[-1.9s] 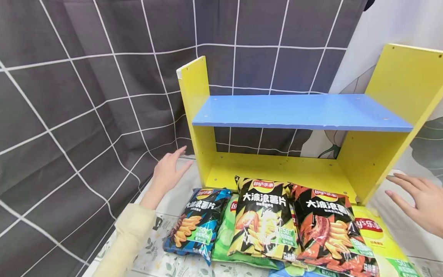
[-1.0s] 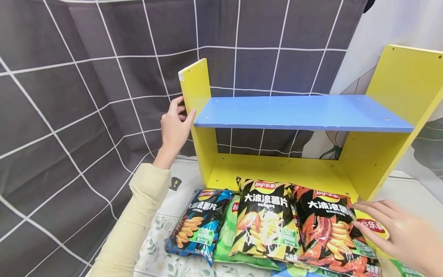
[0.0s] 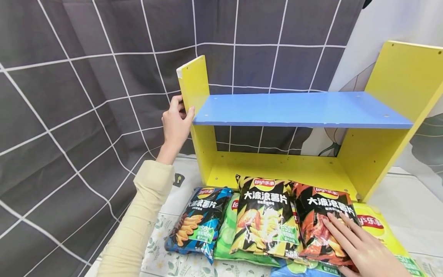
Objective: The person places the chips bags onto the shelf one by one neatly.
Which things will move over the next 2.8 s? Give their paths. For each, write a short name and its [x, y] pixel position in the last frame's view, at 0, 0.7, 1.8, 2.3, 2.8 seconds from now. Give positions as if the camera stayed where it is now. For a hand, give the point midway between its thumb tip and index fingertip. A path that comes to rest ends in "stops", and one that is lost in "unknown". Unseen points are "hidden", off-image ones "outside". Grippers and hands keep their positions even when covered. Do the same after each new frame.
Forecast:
red and black chips bag: [327, 224] [330, 213] [357, 208] [338, 177] [319, 145]
right hand: [328, 249] [346, 235] [379, 220] unknown

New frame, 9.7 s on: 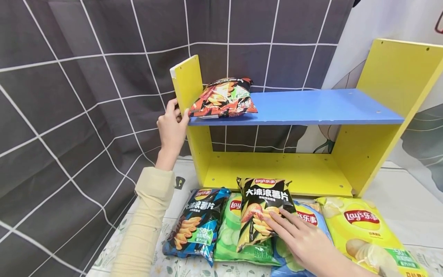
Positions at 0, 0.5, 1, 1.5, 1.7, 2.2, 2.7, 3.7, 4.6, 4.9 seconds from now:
yellow and black chips bag: [264, 210] [266, 207] [273, 213] [285, 205] [294, 199] hidden hidden [303, 104] [285, 96] [283, 95]
right hand: [279, 229] [291, 219] [299, 221] [325, 214] [341, 208] unknown

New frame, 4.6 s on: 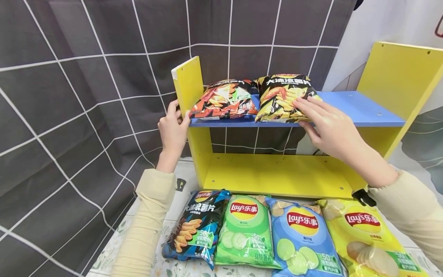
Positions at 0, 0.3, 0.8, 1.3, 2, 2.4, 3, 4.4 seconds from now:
yellow Lay's chips bag: [367, 239] [367, 239] [367, 239] [367, 239] [367, 239] [367, 239] [367, 239] [382, 240]
right hand: [301, 112] [299, 108] [296, 106] [300, 109] [319, 135] [328, 179] [346, 228] [361, 273]

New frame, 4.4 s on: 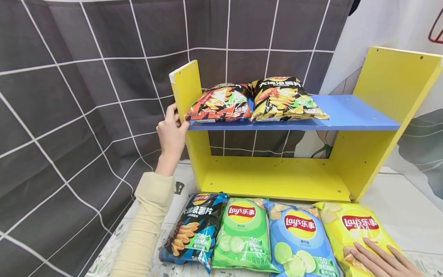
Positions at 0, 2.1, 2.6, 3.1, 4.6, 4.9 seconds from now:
yellow Lay's chips bag: [365, 242] hidden hidden hidden [345, 98] [347, 98]

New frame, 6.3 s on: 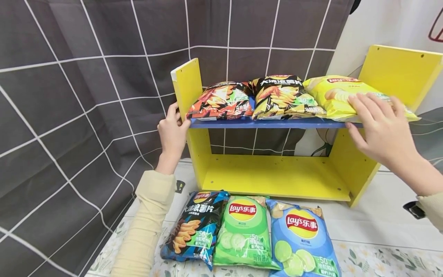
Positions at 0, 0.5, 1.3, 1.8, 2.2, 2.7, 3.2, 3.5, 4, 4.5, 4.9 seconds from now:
light blue Lay's lime chips bag: [303, 240] [303, 240] [303, 240] [303, 240] [301, 237] [301, 237] [303, 234] [301, 228] [294, 204] [269, 185] [259, 174]
right hand: [355, 110] [344, 135] [312, 218] [301, 262] [301, 268] [298, 269] [304, 260] [313, 245] [312, 218] [281, 191] [268, 180]

